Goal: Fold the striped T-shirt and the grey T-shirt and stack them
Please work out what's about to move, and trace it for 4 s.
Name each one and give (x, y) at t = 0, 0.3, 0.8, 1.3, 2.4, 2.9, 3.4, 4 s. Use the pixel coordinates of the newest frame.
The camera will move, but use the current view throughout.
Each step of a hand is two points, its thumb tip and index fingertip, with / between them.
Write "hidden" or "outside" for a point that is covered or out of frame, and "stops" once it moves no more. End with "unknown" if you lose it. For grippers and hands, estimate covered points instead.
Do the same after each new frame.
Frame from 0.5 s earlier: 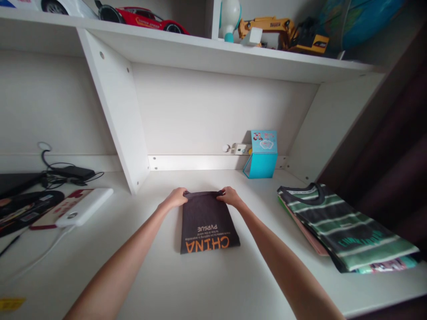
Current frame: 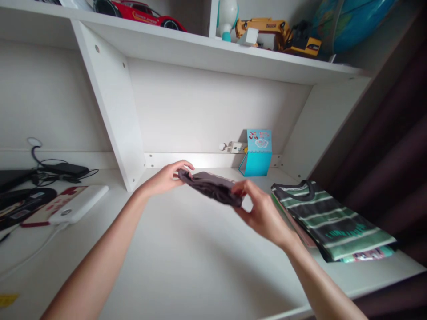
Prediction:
dark grey printed T-shirt: (210, 188) (214, 232) (219, 246) (226, 258) (326, 216) (326, 216) (293, 196) (6, 251)
pile of folded clothes with green striped T-shirt: (328, 222) (328, 222) (328, 222) (328, 222) (328, 222) (328, 222) (301, 214) (116, 218)
left hand: (185, 183)/(194, 173) (187, 212)/(195, 204) (200, 214)/(202, 211) (200, 243)/(196, 236) (229, 257)/(231, 237) (171, 301)/(178, 284) (174, 304)/(183, 302) (113, 273)/(99, 251)
right hand: (233, 205)/(229, 195) (231, 228)/(221, 217) (245, 240)/(247, 231) (253, 240)/(254, 239) unknown

